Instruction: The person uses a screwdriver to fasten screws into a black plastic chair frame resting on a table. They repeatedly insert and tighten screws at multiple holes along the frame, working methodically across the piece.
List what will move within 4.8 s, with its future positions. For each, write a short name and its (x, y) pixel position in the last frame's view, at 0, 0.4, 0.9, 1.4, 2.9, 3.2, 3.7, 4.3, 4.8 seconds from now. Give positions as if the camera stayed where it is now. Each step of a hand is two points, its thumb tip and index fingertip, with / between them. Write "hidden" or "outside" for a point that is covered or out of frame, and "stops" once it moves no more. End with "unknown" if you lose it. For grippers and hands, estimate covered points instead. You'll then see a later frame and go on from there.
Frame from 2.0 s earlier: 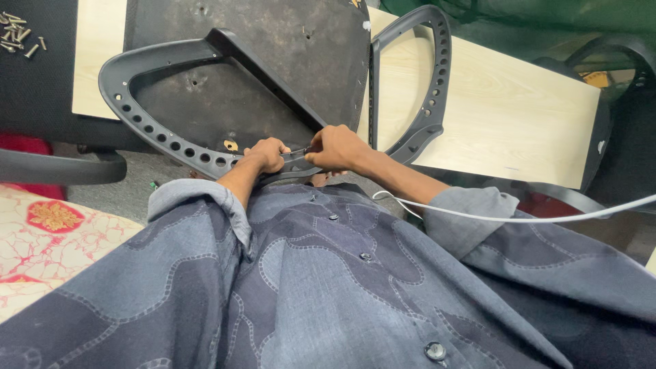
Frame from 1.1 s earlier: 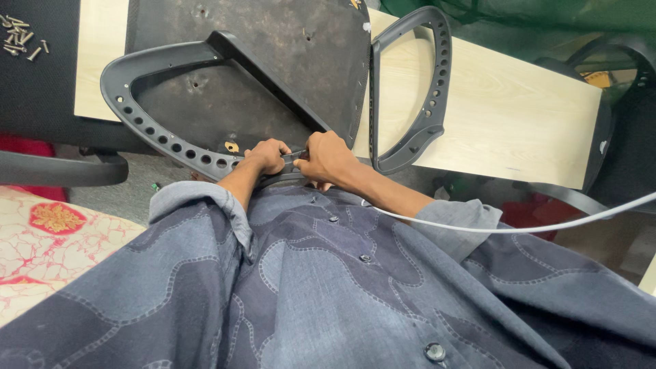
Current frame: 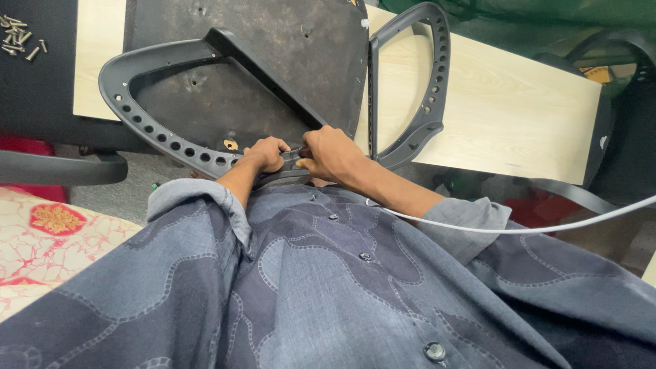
black plastic armrest frame: (268, 81) (268, 81) (270, 81) (270, 82) (246, 39) (264, 51) (278, 65) (271, 65) (272, 65)
black-handled screwdriver: (303, 150) (300, 150) (305, 150) (310, 149) (324, 117) (321, 107) (321, 102) (317, 123) (316, 125)
left hand: (279, 161)/(289, 153) (282, 158)/(290, 152) (282, 160)/(290, 151) (284, 161)/(290, 150) (309, 126)/(308, 106) (315, 131)/(315, 119) (329, 159)/(330, 136) (325, 159)/(318, 137) (324, 163)/(309, 135)
right hand: (301, 164)/(311, 154) (308, 158)/(302, 149) (306, 146)/(323, 154) (319, 167)/(315, 153) (310, 125)/(311, 108) (307, 117)/(315, 101) (305, 107)/(320, 107) (314, 130)/(317, 122) (311, 109)/(322, 98)

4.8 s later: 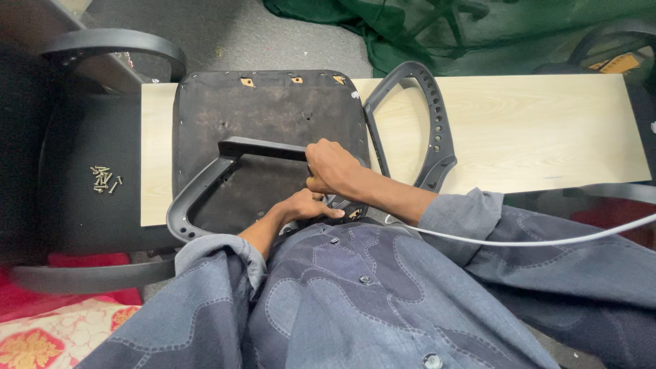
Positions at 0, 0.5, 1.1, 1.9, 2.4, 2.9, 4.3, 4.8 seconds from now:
left hand: (343, 217)/(328, 196) (338, 222)/(326, 214) (335, 225)/(322, 208) (333, 225)/(321, 211) stops
right hand: (314, 177)/(320, 166) (331, 185)/(330, 182) (321, 201)/(321, 188) (319, 200)/(329, 182) (339, 195)/(337, 191) (327, 193)/(325, 180) (322, 194)/(331, 186) (326, 191)/(313, 183)

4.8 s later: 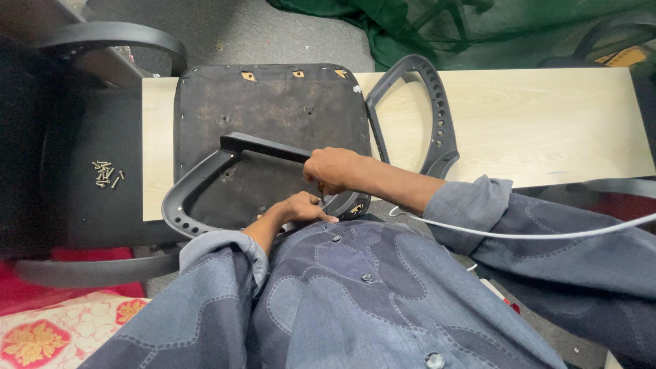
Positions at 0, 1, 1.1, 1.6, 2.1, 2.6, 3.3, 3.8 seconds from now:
right hand: (326, 190)/(314, 181) (326, 199)/(327, 189) (332, 192)/(322, 189) (326, 191)/(337, 190) (335, 191)/(326, 188) (316, 198)/(330, 182) (326, 198)/(337, 194) (330, 190)/(324, 187)

